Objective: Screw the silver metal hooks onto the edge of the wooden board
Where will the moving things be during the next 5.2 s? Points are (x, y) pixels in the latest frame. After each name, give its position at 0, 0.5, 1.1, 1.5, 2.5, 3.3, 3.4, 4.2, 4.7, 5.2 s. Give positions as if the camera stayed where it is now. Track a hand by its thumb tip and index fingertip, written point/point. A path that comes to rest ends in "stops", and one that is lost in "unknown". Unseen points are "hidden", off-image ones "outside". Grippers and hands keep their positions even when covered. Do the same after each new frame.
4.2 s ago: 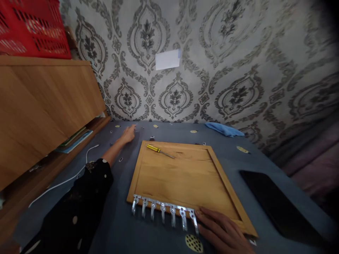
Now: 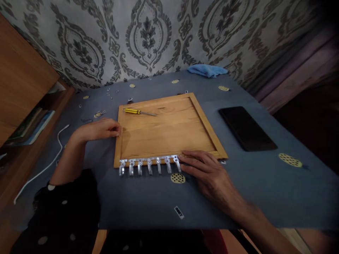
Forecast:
left hand: (119, 134)/(114, 137) (119, 134)/(115, 137) (166, 153)/(158, 157) (176, 154)/(170, 158) (176, 154)/(170, 157) (182, 165)/(179, 152) (179, 172)/(179, 149) (177, 172)/(176, 146) (176, 171)/(175, 147) (179, 172)/(177, 149)
right hand: (192, 166)/(177, 167) (190, 167)/(176, 167) (189, 168)/(175, 166) (189, 169)/(175, 167) (188, 170)/(175, 166) (188, 170)/(176, 166) (186, 171)/(175, 167) (187, 169)/(177, 167) (199, 165)/(180, 154) (188, 146)/(178, 137)

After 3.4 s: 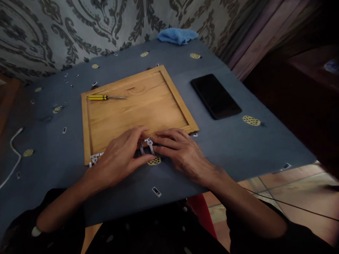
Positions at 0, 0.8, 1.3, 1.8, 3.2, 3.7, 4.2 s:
yellow and black screwdriver: (105, 97) (105, 97) (105, 97) (105, 97) (168, 116) (168, 115) (164, 117)
right hand: (159, 152)/(149, 150) (160, 150)/(150, 150) (171, 143)/(149, 137) (158, 126)/(148, 119) (160, 112)/(172, 110) (159, 115)/(171, 113) (154, 118)/(167, 115)

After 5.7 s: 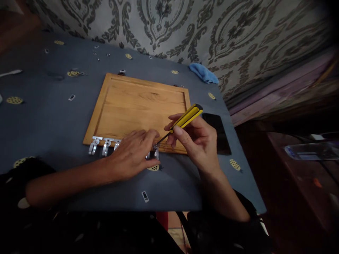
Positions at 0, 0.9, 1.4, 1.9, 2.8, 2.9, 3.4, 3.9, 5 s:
yellow and black screwdriver: (177, 126) (182, 132) (180, 132) (184, 132) (182, 133) (182, 133) (183, 132) (185, 132) (181, 134)
right hand: (171, 128)/(169, 119) (174, 132)/(173, 134) (174, 133)/(170, 128) (178, 131)/(177, 129) (174, 133)/(177, 130) (173, 133)/(176, 133) (181, 131)/(176, 124) (181, 128)/(178, 130) (174, 133)/(177, 133)

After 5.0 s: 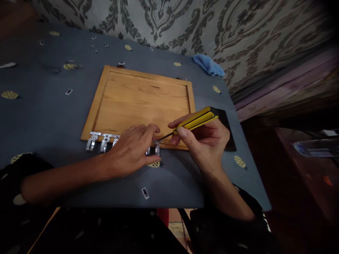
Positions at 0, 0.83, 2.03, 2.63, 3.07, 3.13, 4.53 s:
right hand: (175, 127)/(179, 128) (178, 126)/(179, 120) (181, 124)/(182, 119) (175, 126)/(180, 127) (179, 124)/(178, 117) (177, 125)/(179, 120) (186, 117)/(190, 122)

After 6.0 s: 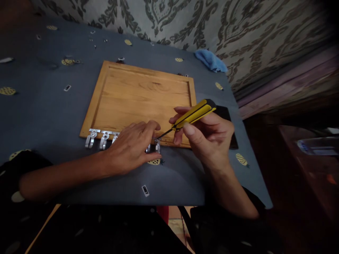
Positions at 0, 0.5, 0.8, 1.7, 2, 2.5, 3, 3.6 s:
yellow and black screwdriver: (182, 123) (185, 125) (191, 124) (182, 124) (184, 126) (185, 124) (198, 127) (187, 127)
right hand: (182, 126)/(179, 112) (179, 123)/(185, 125) (185, 122)/(192, 123) (174, 126)/(177, 123) (175, 127)/(181, 121) (180, 122)/(184, 124) (194, 123)/(197, 124) (179, 124)/(186, 127)

